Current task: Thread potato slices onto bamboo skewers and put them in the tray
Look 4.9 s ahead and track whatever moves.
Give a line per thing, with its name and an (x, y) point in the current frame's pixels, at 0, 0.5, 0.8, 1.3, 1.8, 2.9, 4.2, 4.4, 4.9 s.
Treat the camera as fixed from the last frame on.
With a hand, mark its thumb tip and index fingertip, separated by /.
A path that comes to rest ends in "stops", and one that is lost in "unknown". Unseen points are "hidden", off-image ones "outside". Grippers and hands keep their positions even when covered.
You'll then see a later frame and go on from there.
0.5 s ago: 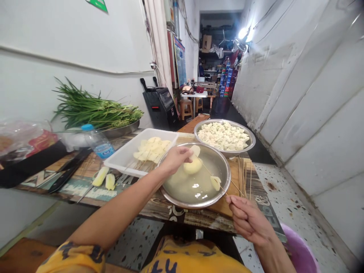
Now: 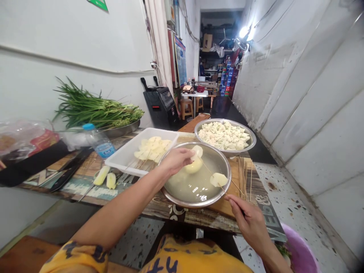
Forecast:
bamboo skewer with potato slices: (218, 180) (216, 183) (215, 184) (218, 181) (215, 176) (226, 172) (217, 182) (216, 180) (215, 178)
thin potato slice: (197, 152) (197, 153) (196, 154) (196, 154) (202, 156) (217, 154) (206, 166) (205, 165) (206, 161)
thin potato slice: hidden hidden hidden hidden hidden (202, 170) (197, 153) (197, 153) (197, 148)
left hand: (197, 152)/(195, 154) (197, 152)/(194, 153) (195, 153)/(194, 153) (193, 154)/(194, 153) (200, 157)/(200, 159) (204, 170)/(201, 172) (196, 154)/(195, 160) (196, 153)/(196, 158) (194, 148)/(194, 147)
right hand: (232, 203)/(224, 198) (232, 202)/(226, 206) (232, 211)/(224, 201) (233, 201)/(229, 207) (227, 195)/(223, 200) (238, 197)/(232, 196) (232, 199)/(228, 205) (231, 197)/(225, 203) (229, 200)/(223, 203)

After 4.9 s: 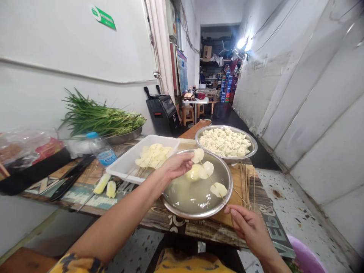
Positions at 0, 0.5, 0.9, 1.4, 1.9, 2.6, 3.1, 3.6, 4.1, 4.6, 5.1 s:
bamboo skewer with potato slices: (216, 187) (216, 185) (215, 177) (212, 178) (213, 177) (209, 182) (209, 182) (212, 176) (212, 179) (212, 176) (210, 180)
thin potato slice: (197, 155) (199, 156) (200, 150) (198, 152) (199, 148) (196, 155) (197, 154) (204, 159) (202, 157) (205, 155) (199, 159)
left hand: (195, 156)/(195, 155) (197, 156)/(196, 157) (196, 150)/(198, 154) (206, 162)/(207, 165) (201, 157)/(205, 161) (195, 152)/(197, 154) (197, 154)/(199, 160) (207, 164)/(211, 165) (215, 177)/(215, 181) (217, 179)/(220, 184) (204, 166)/(207, 167)
right hand: (231, 211)/(224, 214) (229, 212)/(223, 211) (228, 205)/(222, 206) (224, 207)/(218, 207) (226, 206)/(219, 206) (225, 211)/(217, 214) (225, 211)/(218, 215) (225, 203)/(218, 205) (221, 202)/(215, 206) (223, 201)/(217, 206) (222, 203)/(217, 210)

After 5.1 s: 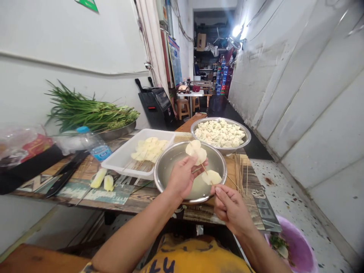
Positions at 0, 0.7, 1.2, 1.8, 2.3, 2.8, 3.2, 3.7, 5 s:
bamboo skewer with potato slices: (205, 168) (206, 172) (210, 168) (226, 163) (222, 164) (221, 166) stops
thin potato slice: (200, 156) (204, 166) (207, 163) (225, 159) (220, 161) (219, 162) (220, 163) stops
thin potato slice: (193, 149) (196, 150) (201, 152) (219, 149) (215, 151) (213, 152) (215, 152) stops
left hand: (199, 155)/(202, 156) (195, 149)/(199, 149) (198, 151)/(203, 152) (188, 196)/(199, 190) (189, 169)/(193, 171) (191, 198)/(199, 198) (175, 197)/(187, 194) (176, 197)/(186, 195) (180, 169)/(177, 166)
right hand: (216, 187)/(212, 195) (217, 191)/(212, 197) (221, 187)/(216, 193) (235, 184)/(231, 189) (232, 184)/(228, 189) (231, 186)/(227, 191) stops

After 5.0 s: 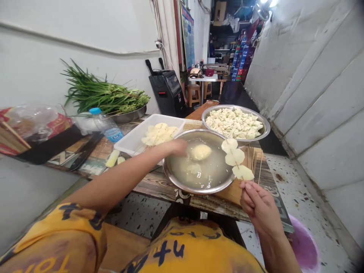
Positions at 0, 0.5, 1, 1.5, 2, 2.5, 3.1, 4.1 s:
bamboo skewer with potato slices: (236, 161) (236, 161) (237, 162) (236, 161) (236, 162) (238, 163) (231, 163) (229, 166)
thin potato slice: (235, 157) (235, 158) (236, 158) (235, 158) (235, 158) (236, 159) (229, 159) (227, 163)
thin potato slice: (230, 146) (229, 147) (231, 147) (229, 147) (230, 147) (231, 148) (224, 149) (221, 152)
thin potato slice: hidden hidden hidden hidden hidden (200, 179) (202, 162) (196, 165)
left hand: (188, 158)/(186, 155) (186, 180)/(198, 171) (200, 162)/(205, 159) (202, 161)/(205, 148) (207, 173)/(195, 168) (204, 178)/(204, 174) (204, 155)/(200, 156) (203, 162)/(198, 162)

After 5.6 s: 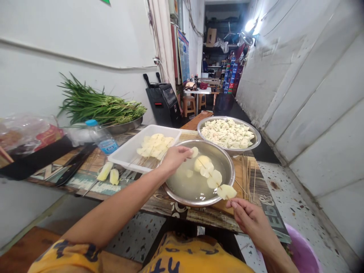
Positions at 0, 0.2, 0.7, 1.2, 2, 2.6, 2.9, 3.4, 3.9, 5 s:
bamboo skewer with potato slices: (216, 181) (215, 181) (216, 180) (216, 181) (216, 180) (216, 176) (215, 175) (216, 172) (212, 177) (207, 164)
thin potato slice: (214, 179) (214, 179) (215, 178) (215, 178) (216, 178) (215, 173) (213, 170) (215, 169) (210, 175) (206, 161)
thin potato slice: (207, 169) (207, 169) (208, 168) (207, 169) (208, 168) (208, 161) (207, 160) (209, 158) (206, 162) (200, 151)
thin potato slice: (194, 152) (194, 152) (196, 151) (197, 151) (194, 151) (200, 150) (199, 148) (202, 146) (200, 151) (195, 143)
left hand: (195, 151)/(193, 152) (194, 151)/(193, 152) (195, 150)/(196, 152) (197, 151)/(197, 153) (194, 150)/(194, 151) (201, 149)/(199, 150) (198, 147)/(199, 146) (197, 145)/(201, 145) (202, 150)/(201, 148) (205, 155)/(211, 158)
right hand: (232, 202)/(227, 209) (232, 202)/(226, 207) (231, 201)/(226, 206) (233, 201)/(230, 208) (233, 201)/(228, 207) (230, 196)/(225, 202) (228, 196)/(221, 200) (226, 196)/(219, 198) (222, 204)/(216, 201) (217, 193)/(212, 196)

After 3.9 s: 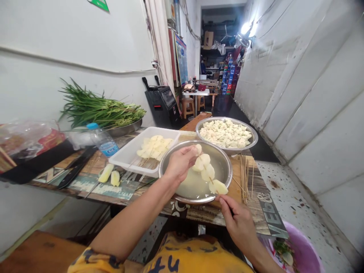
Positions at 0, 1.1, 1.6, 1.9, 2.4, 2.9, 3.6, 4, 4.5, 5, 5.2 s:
bamboo skewer with potato slices: (209, 175) (204, 162) (148, 126) (151, 144) (154, 148) stops
thin potato slice: (208, 173) (204, 160) hidden hidden hidden hidden hidden hidden hidden hidden hidden
thin potato slice: (204, 161) (198, 150) hidden hidden hidden hidden hidden hidden hidden hidden hidden
thin potato slice: (197, 150) (193, 143) hidden hidden hidden hidden hidden hidden hidden hidden hidden
bare bamboo skewer: hidden hidden hidden hidden hidden hidden (246, 174) (253, 163) (259, 152) (212, 184) (211, 183)
thin potato slice: hidden hidden hidden hidden hidden hidden (193, 172) (194, 175) (195, 173) (192, 161) (192, 158)
left hand: (199, 149)/(198, 148) (203, 154)/(208, 157) (157, 132)/(155, 135) (152, 140)/(148, 141) (192, 174)/(194, 166) (189, 193)/(194, 192) (197, 175)/(204, 169) (197, 179)/(199, 177) (197, 175)/(197, 175) (198, 162)/(195, 162) (197, 160)/(193, 160)
right hand: (220, 201)/(214, 198) (214, 190)/(210, 194) (229, 200)/(224, 199) (259, 181)/(256, 181) (249, 180)/(253, 187) (244, 180)/(245, 177) (244, 179)/(244, 177) (247, 173)/(247, 172) (251, 170)/(252, 172) (228, 208)/(220, 199) (227, 206)/(218, 198)

